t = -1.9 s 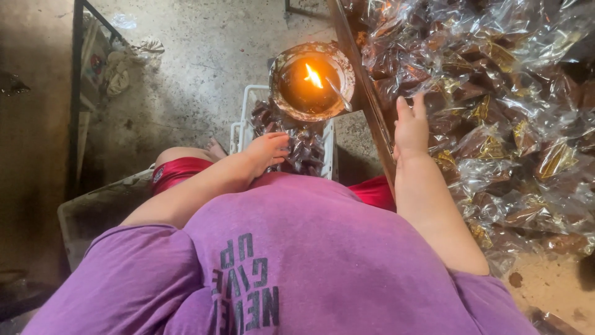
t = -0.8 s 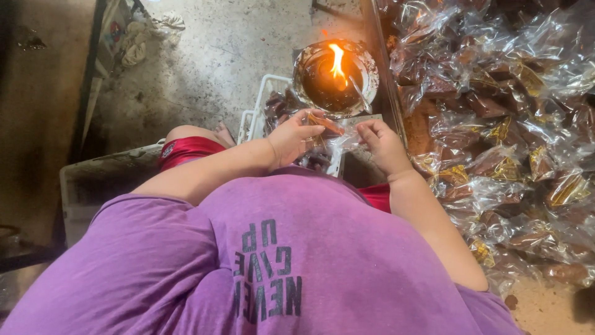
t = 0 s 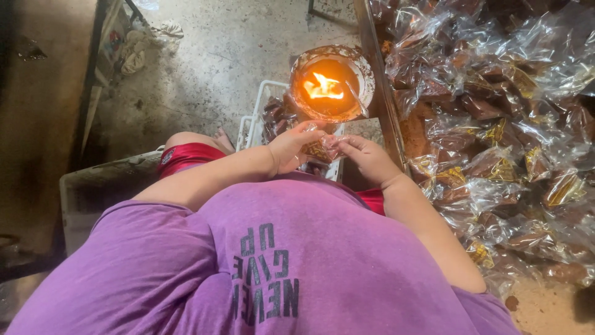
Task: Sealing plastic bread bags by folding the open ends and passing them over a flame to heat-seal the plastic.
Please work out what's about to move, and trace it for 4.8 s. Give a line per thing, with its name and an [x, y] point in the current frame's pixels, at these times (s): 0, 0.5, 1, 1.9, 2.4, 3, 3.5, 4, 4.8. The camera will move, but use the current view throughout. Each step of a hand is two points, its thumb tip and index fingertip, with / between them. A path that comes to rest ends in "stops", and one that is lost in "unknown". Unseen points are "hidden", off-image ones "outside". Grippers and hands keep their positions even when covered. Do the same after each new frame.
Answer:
bread in clear plastic bag: [322, 148] [339, 148] [333, 149] [328, 118] [343, 143] hidden hidden hidden hidden
left hand: [323, 133]/[324, 123] [328, 143]/[324, 143] [322, 151]/[329, 134] [331, 119]/[335, 132] [342, 151]/[342, 137] [264, 123]/[255, 120] [216, 150]/[200, 135] [210, 138]/[195, 123] [215, 124]/[206, 117]
right hand: [339, 146]/[332, 141] [356, 134]/[367, 108] [345, 142]/[348, 150] [386, 115]/[375, 114] [357, 127]/[354, 132] [349, 136]/[352, 140] [352, 139]/[353, 133] [398, 193]/[433, 175] [398, 190]/[431, 178]

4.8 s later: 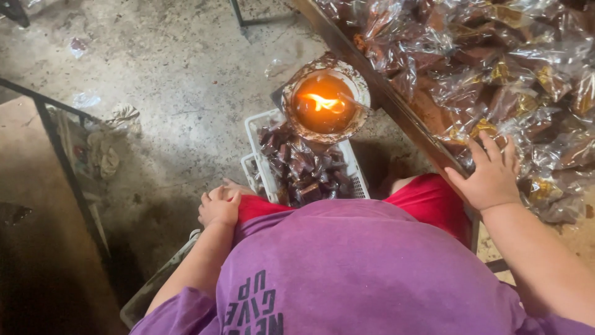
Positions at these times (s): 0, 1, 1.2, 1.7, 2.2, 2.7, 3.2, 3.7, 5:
bread in clear plastic bag: hidden hidden hidden [507, 101] [419, 140] [345, 180] [346, 187] [344, 180] [335, 181]
left hand: [238, 191]/[223, 187] [229, 202]/[211, 200] [227, 203]/[211, 201] [225, 215]/[209, 211] [314, 176]/[322, 163] [348, 179]/[341, 164] [339, 181]/[338, 182] [340, 184]/[333, 163] [329, 181]/[325, 160]
right hand: [447, 168]/[469, 140] [443, 170]/[464, 139] [457, 163]/[477, 136] [478, 116]/[514, 97] [401, 162]/[418, 123] [372, 174]/[376, 174] [367, 167]/[382, 124] [356, 168]/[358, 172] [336, 181]/[338, 185]

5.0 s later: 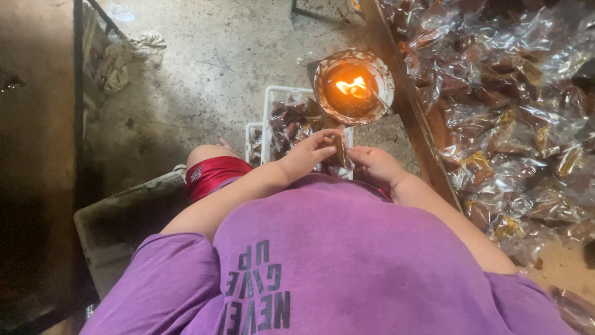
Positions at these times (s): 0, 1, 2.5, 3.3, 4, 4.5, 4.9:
bread in clear plastic bag: [474, 167] [470, 160] [342, 141] [343, 150] [337, 156] [333, 155] [336, 149]
left hand: [335, 147]/[338, 129] [334, 155]/[330, 146] [334, 145]/[329, 131] [338, 151]/[335, 137] [337, 148]/[331, 148] [334, 144]/[332, 143] [341, 167]/[336, 145]
right hand: [342, 148]/[341, 154] [444, 170]/[455, 170] [364, 146]/[369, 144] [353, 157]/[361, 154] [357, 149]/[350, 134] [350, 150]/[349, 146] [363, 130]/[358, 133]

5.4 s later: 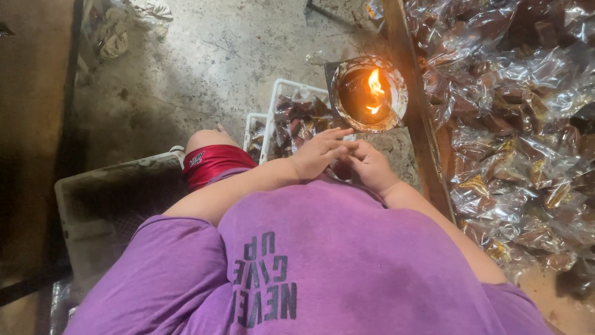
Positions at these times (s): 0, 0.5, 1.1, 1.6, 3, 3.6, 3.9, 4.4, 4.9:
bread in clear plastic bag: [342, 164] [378, 132] [349, 161] hidden hidden hidden hidden hidden hidden
bread in clear plastic bag: [473, 189] [473, 189] [473, 189] [473, 189] [369, 155] [352, 157] [351, 156] [366, 132] [343, 143]
left hand: [347, 149]/[359, 142] [328, 133]/[335, 126] [353, 167]/[351, 149] [334, 155]/[331, 149] [368, 176]/[368, 156] [351, 152]/[348, 144] [357, 177]/[355, 145] [349, 156]/[342, 140] [343, 154]/[334, 159]
right hand: [342, 158]/[340, 156] [383, 118]/[383, 123] [356, 164]/[361, 175] [378, 177]/[376, 171] [386, 157]/[388, 154] [369, 156]/[371, 158] [378, 140]/[378, 147] [375, 118]/[375, 124] [363, 134]/[362, 136]

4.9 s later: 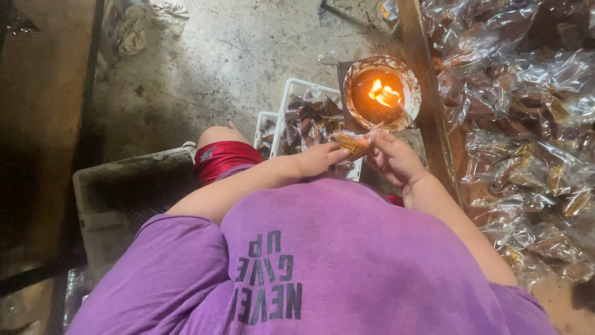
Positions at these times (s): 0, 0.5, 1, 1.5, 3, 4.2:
bread in clear plastic bag: [352, 142] [334, 138] hidden hidden hidden hidden
bread in clear plastic bag: hidden hidden [529, 167] [486, 143] [372, 160] [368, 157]
left hand: [352, 153]/[342, 158] [341, 147]/[328, 136] [347, 155]/[343, 148] [364, 148]/[363, 139] [372, 168]/[379, 137] [362, 155]/[358, 155]
right hand: [372, 133]/[371, 136] [384, 156]/[381, 157] [499, 175]/[527, 165] [497, 146]/[500, 154] [389, 162]/[388, 156] [383, 155]/[393, 138]

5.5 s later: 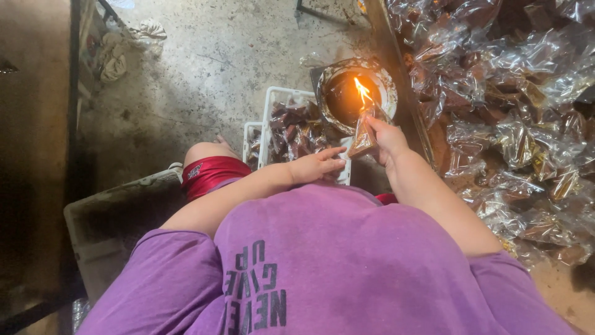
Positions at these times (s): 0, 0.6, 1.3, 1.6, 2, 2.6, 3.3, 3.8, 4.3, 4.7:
bread in clear plastic bag: [365, 133] [342, 155] hidden hidden hidden hidden hidden hidden hidden hidden
bread in clear plastic bag: hidden hidden [461, 149] [465, 156] [344, 151] [355, 163] [351, 167] [345, 157] [367, 133] [363, 140]
left hand: [347, 163]/[347, 151] [346, 161]/[348, 145] [329, 154]/[326, 150] [343, 163]/[342, 146] [352, 168]/[347, 143] [350, 169]/[348, 153] [346, 170]/[350, 149] [349, 170]/[350, 150] [318, 133]/[321, 114] [332, 153]/[334, 157]
right hand: [370, 116]/[366, 121] [354, 156]/[352, 164] [444, 163]/[465, 144] [466, 156]/[469, 149] [360, 171]/[360, 158] [378, 152]/[381, 140] [359, 155]/[359, 159] [344, 158]/[342, 159] [368, 125]/[371, 131] [368, 122]/[367, 133]

